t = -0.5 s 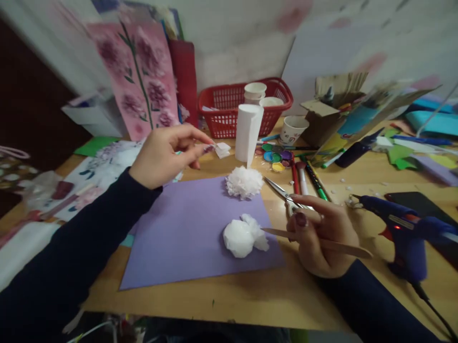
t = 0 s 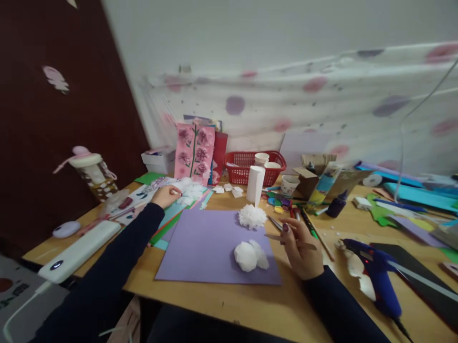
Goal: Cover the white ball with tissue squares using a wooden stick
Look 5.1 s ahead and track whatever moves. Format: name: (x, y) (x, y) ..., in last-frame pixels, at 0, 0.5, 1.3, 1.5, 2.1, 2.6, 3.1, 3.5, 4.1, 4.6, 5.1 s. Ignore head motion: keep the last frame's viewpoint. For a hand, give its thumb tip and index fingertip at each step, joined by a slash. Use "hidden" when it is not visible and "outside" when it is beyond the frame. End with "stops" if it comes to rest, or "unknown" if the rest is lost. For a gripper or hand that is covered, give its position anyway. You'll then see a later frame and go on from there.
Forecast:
white tissue square: hidden hidden (261, 234) (258, 237) (259, 244) (262, 246) (261, 244) (250, 223) (263, 234) (265, 239) (263, 235)
left hand: (183, 190)/(181, 189) (185, 193)/(183, 191) (258, 239)/(256, 224) (256, 238)/(256, 222) (260, 247)/(259, 227) (261, 249)/(263, 228) (263, 250)/(265, 227) (250, 225)/(255, 208) (263, 231)/(273, 220) (261, 238)/(272, 222) (259, 234)/(270, 219)
right hand: (283, 228)/(279, 224) (278, 230)/(274, 231) (291, 217)/(278, 236) (293, 216)/(278, 237) (294, 215)/(281, 236) (297, 214)/(285, 237) (301, 214)/(287, 235) (289, 219)/(279, 240) (285, 230)/(276, 245) (281, 230)/(275, 249) (280, 232)/(275, 250)

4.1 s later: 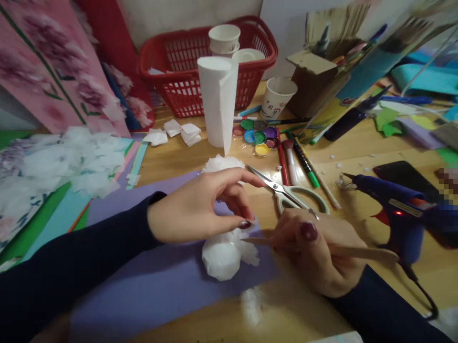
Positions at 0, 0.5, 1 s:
flat wooden stick: (320, 248) (321, 258) (322, 258)
left hand: (248, 223)/(264, 190) (244, 228)/(259, 187) (239, 225)/(254, 182)
right hand: (298, 227)/(275, 249) (295, 241)/(277, 267) (291, 239)/(275, 261)

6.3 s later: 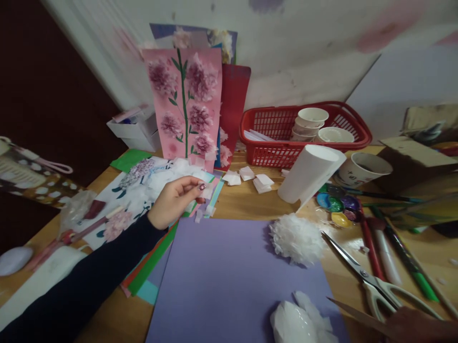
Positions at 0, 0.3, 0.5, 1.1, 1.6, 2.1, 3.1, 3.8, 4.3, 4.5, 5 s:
flat wooden stick: hidden (441, 311) (408, 291) (399, 286) (419, 292) (393, 293) (401, 297) (399, 292) (393, 296) (393, 295) (417, 303)
white tissue square: (206, 191) (279, 230) (315, 256) (303, 249) (302, 256) (306, 261) (308, 269) (314, 271) (312, 277) (313, 274) (316, 283)
left hand: (207, 187)/(205, 188) (277, 227)/(276, 224) (316, 249)/(315, 246) (301, 252)/(300, 238) (305, 252)/(297, 235) (305, 257)/(295, 236) (307, 269)/(303, 239) (303, 264)/(306, 236) (309, 271)/(310, 241) (311, 271)/(314, 244) (309, 280)/(313, 248)

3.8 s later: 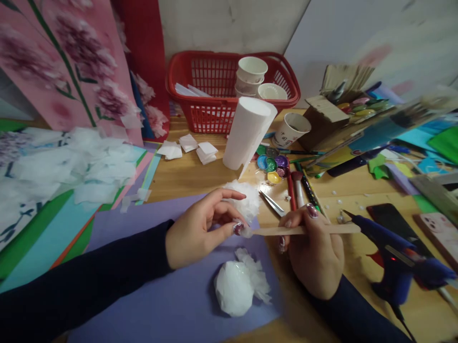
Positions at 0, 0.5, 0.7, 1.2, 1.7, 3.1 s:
flat wooden stick: (304, 230) (301, 234) (301, 233) (314, 235) (307, 246) (275, 229)
white tissue square: (247, 231) (246, 236) (246, 234) (249, 239) (246, 255) (237, 256)
left hand: (238, 227)/(242, 199) (243, 232)/(246, 203) (244, 232)/(249, 205) (243, 240)/(249, 208) (236, 250)/(249, 219) (227, 246)/(254, 221)
right hand: (308, 207)/(290, 229) (301, 212)/(284, 236) (300, 209)/(283, 232) (313, 209)/(299, 237) (298, 223)/(282, 252) (265, 211)/(261, 243)

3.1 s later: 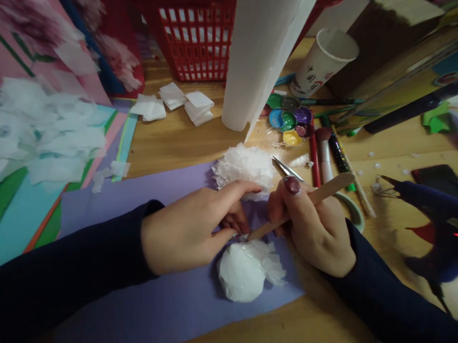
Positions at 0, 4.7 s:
left hand: (230, 227)/(267, 195) (52, 135)/(76, 133)

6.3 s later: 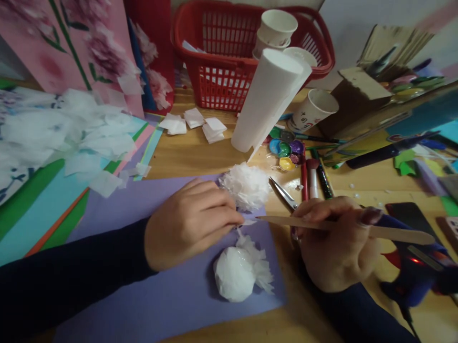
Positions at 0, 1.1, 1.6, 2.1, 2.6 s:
flat wooden stick: (343, 228) (289, 217) (281, 215) (275, 212) (275, 214)
white tissue square: (240, 230) (238, 242) (235, 240) stops
left hand: (238, 220)/(242, 226) (238, 232)/(237, 239) (232, 227)/(239, 233) (227, 224)/(237, 231) (227, 225)/(237, 231)
right hand: (369, 209)/(311, 228) (278, 198)/(270, 230) (269, 194)/(264, 230) (263, 190)/(261, 225) (265, 190)/(263, 225)

